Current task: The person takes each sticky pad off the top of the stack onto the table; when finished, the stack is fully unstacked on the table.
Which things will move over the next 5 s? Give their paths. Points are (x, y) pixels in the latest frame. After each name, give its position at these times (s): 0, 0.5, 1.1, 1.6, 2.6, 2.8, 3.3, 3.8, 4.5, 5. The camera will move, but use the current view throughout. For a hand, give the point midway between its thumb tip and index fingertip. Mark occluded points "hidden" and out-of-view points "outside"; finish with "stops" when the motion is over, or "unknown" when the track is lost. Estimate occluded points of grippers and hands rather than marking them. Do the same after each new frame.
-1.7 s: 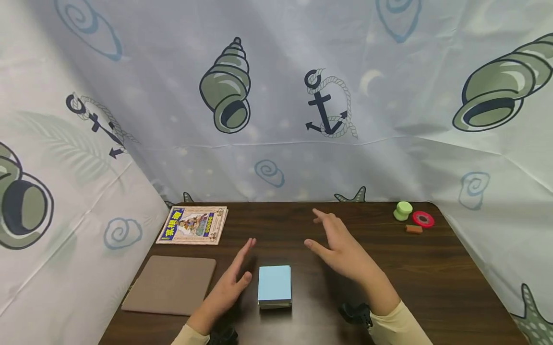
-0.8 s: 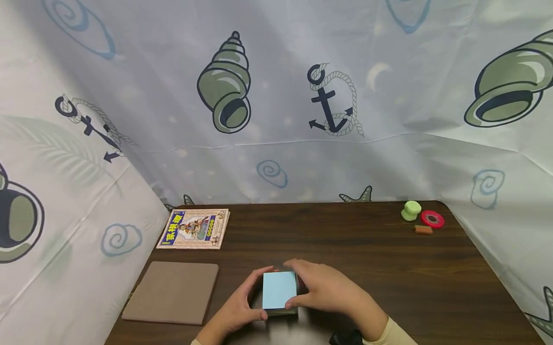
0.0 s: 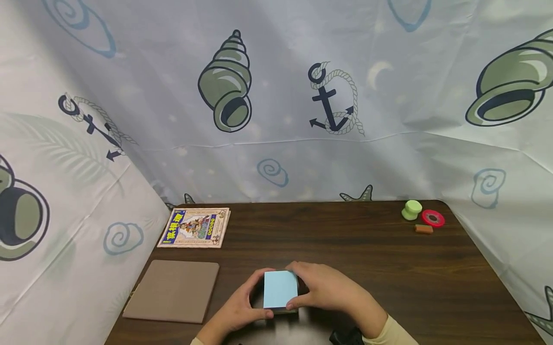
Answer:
blue sticky pad: (280, 288) (283, 285) (285, 271) (293, 255) (295, 215) (289, 218) (289, 222) (285, 226) stops
right hand: (278, 289) (282, 285) (284, 265) (298, 249) (296, 215) (290, 219) (287, 222) (286, 230) (282, 225) (283, 250)

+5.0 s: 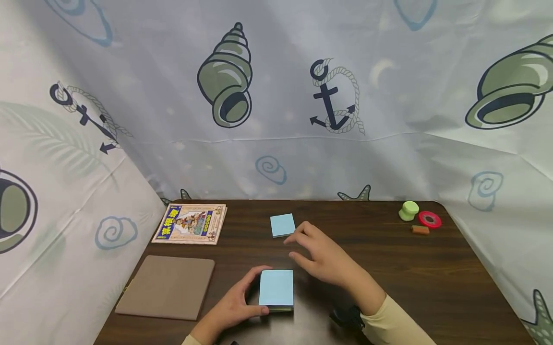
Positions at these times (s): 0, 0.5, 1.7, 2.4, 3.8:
blue sticky pad: (276, 287) (276, 287) (276, 288) (277, 287) (283, 276)
right hand: (280, 249) (282, 266) (271, 289) (274, 288) (280, 267)

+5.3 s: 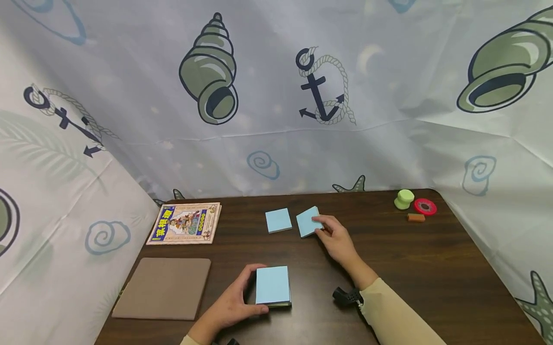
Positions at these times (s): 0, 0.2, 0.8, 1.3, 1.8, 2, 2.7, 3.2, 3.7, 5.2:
blue sticky pad: (272, 285) (272, 285) (272, 285) (272, 285) (272, 285) (272, 285) (272, 285) (272, 285) (272, 284) (283, 271)
right hand: (306, 224) (307, 223) (302, 229) (303, 227) (303, 219) (299, 220) (275, 250) (267, 270) (267, 282) (278, 269)

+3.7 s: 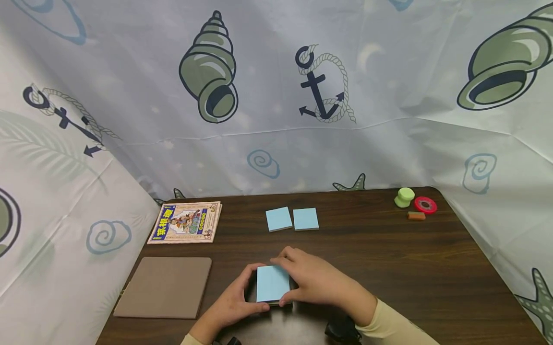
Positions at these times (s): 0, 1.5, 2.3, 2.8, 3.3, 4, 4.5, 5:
blue sticky pad: (273, 283) (284, 270) (304, 233) (328, 221) (334, 215) stops
right hand: (267, 280) (278, 267) (301, 225) (325, 215) (332, 213) (328, 215) stops

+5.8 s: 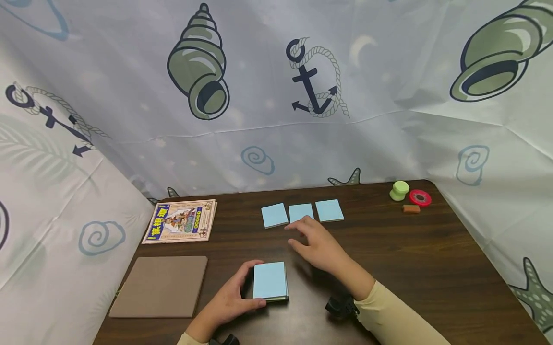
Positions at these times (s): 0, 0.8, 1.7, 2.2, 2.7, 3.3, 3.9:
blue sticky pad: (270, 280) (268, 281) (267, 278) (279, 258) (319, 217) (353, 203) (360, 205)
right hand: (280, 235) (260, 281) (264, 277) (275, 252) (314, 217) (348, 202) (352, 204)

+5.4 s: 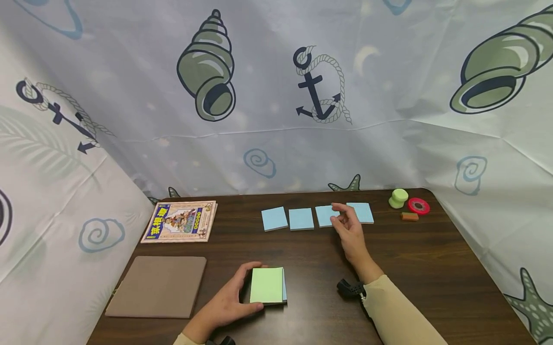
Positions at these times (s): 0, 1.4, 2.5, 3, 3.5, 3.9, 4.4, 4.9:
green sticky pad: (266, 285) (269, 283) (271, 280) (277, 272) (287, 247) (291, 245) (289, 247) (286, 248)
right hand: (324, 211) (268, 269) (268, 277) (275, 262) (288, 239) (289, 237) (284, 242) (281, 246)

